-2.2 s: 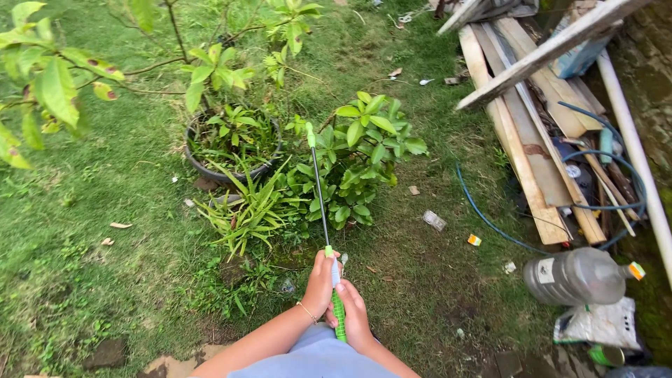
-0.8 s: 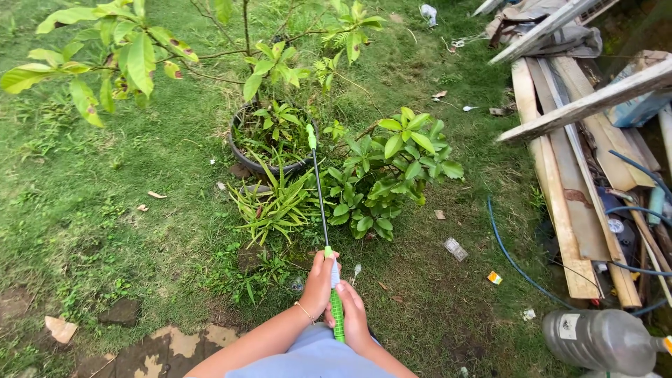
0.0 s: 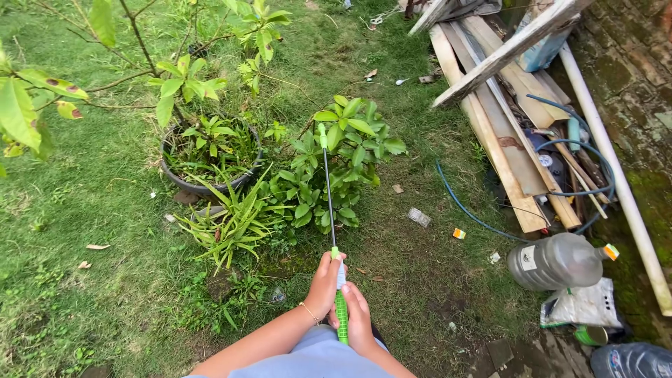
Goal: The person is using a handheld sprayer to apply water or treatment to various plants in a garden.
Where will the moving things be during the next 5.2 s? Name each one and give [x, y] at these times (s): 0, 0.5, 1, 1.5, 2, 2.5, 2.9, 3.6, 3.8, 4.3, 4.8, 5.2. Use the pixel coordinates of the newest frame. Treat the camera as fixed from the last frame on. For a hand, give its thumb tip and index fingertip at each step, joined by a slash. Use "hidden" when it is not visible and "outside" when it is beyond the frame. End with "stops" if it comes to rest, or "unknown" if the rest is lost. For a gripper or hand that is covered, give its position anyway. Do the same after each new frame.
green-handled sprayer wand: [333, 233] [296, 240] [294, 251] [349, 250] [360, 247] [314, 245] [281, 249] [339, 236] [350, 236] [332, 242] [297, 248] [313, 249]
left hand: [337, 259]/[346, 258] [307, 266]/[315, 261] [309, 273]/[315, 271] [358, 275]/[361, 274] [368, 271]/[372, 272] [327, 268]/[332, 267] [296, 269]/[303, 268] [344, 261]/[351, 258] [350, 264]/[360, 259] [334, 270]/[343, 266] [308, 280]/[321, 283] [323, 280]/[334, 279]
right hand: [346, 288]/[333, 287] [321, 293]/[308, 297] [324, 300]/[311, 305] [370, 305]/[355, 306] [378, 300]/[361, 299] [341, 295]/[328, 299] [312, 294]/[300, 301] [352, 285]/[338, 284] [356, 288]/[345, 281] [344, 295]/[333, 294] [325, 312]/[316, 306] [338, 312]/[328, 305]

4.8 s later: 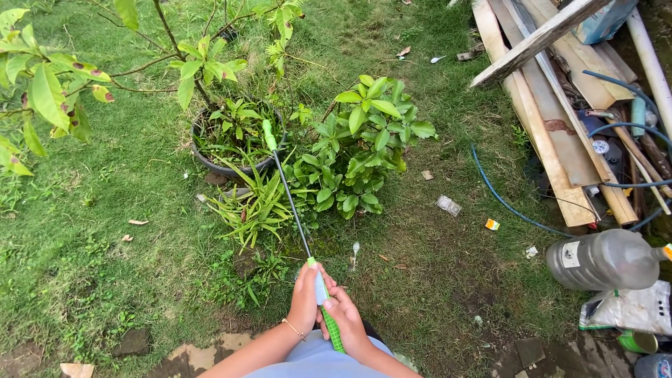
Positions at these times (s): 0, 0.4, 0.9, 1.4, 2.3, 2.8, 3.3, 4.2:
green-handled sprayer wand: [302, 235] [318, 237] [363, 238] [370, 233] [306, 202] [285, 209] [315, 196] [391, 184]
left hand: [312, 268]/[326, 272] [326, 269]/[338, 268] [364, 265]/[376, 266] [372, 262]/[382, 258] [320, 238]/[331, 238] [303, 237]/[314, 238] [329, 229]/[338, 231] [398, 217]/[405, 214]
right hand: [327, 302]/[319, 294] [339, 302]/[331, 295] [365, 304]/[357, 295] [371, 299]/[362, 292] [332, 266]/[326, 269] [322, 269]/[317, 276] [339, 274]/[334, 266] [404, 254]/[398, 249]

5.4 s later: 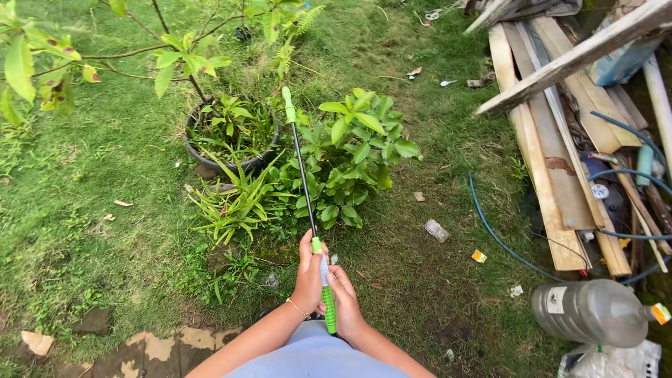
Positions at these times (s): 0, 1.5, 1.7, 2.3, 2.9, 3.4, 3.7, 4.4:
green-handled sprayer wand: [310, 210] [322, 213] [276, 213] [252, 223] [378, 217] [408, 223] [333, 208] [280, 212]
left hand: [319, 255]/[316, 229] [328, 249]/[330, 230] [291, 252]/[291, 231] [273, 254]/[270, 234] [373, 251]/[380, 235] [396, 258]/[406, 241] [335, 242]/[340, 224] [294, 244]/[297, 227]
right hand: [328, 274]/[319, 276] [335, 269]/[329, 270] [304, 269]/[299, 270] [290, 269]/[285, 271] [371, 276]/[363, 269] [388, 282]/[382, 274] [338, 270]/[333, 264] [308, 268]/[303, 263]

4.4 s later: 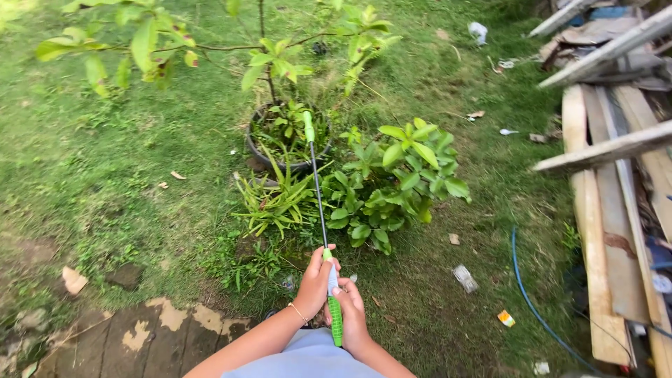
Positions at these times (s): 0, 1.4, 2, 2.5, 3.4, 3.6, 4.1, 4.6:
green-handled sprayer wand: [323, 228] [323, 224] [365, 236] [423, 271] [270, 216] [256, 214] [264, 217] [314, 236]
left hand: [329, 263]/[335, 246] [327, 259]/[334, 244] [361, 270]/[370, 257] [409, 300]/[420, 289] [277, 245]/[284, 233] [267, 243]/[273, 231] [269, 248]/[276, 231] [300, 266]/[311, 255]
right hand: [337, 291]/[332, 285] [335, 288]/[329, 282] [363, 300]/[357, 293] [400, 326]/[393, 317] [283, 268]/[278, 267] [275, 263]/[270, 263] [277, 268]/[273, 267] [299, 288]/[296, 283]

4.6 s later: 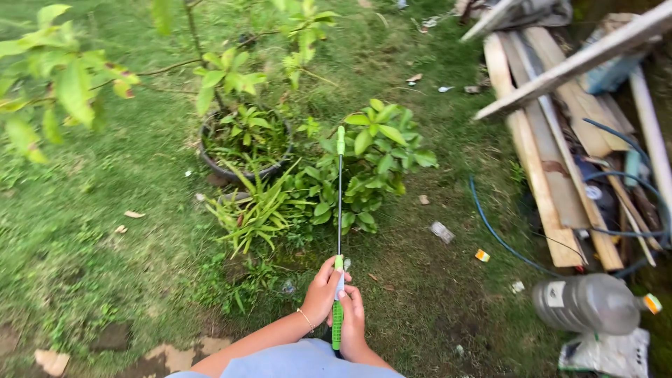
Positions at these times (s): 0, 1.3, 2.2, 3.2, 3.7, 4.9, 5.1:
green-handled sprayer wand: [339, 238] [344, 247] [302, 230] [392, 263] [345, 249] [351, 246] [380, 255]
left hand: [338, 272]/[342, 257] [343, 277]/[348, 265] [310, 264]/[314, 249] [383, 297]/[389, 285] [348, 288]/[354, 274] [348, 283]/[352, 266] [370, 291]/[373, 274]
right hand: [343, 293]/[337, 289] [342, 298]/[337, 294] [316, 285]/[313, 283] [378, 319]/[373, 314] [351, 310]/[347, 306] [349, 304]/[343, 301] [366, 312]/[359, 306]

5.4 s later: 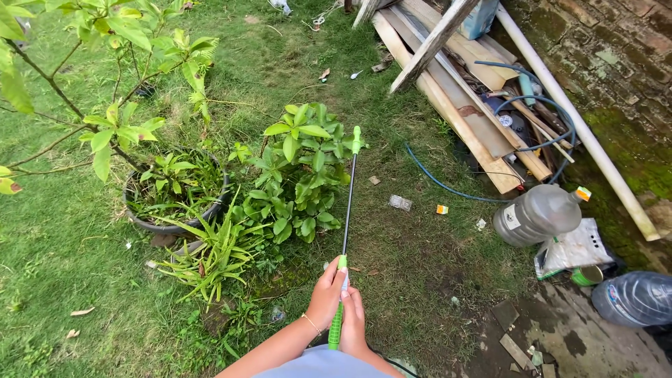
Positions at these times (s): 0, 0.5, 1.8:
green-handled sprayer wand: [345, 237] [293, 232] [304, 234]
left hand: [343, 272]/[344, 258] [301, 268]/[301, 252] [309, 268]/[312, 252]
right hand: [346, 293]/[337, 292] [311, 287]/[304, 287] [318, 289]/[312, 287]

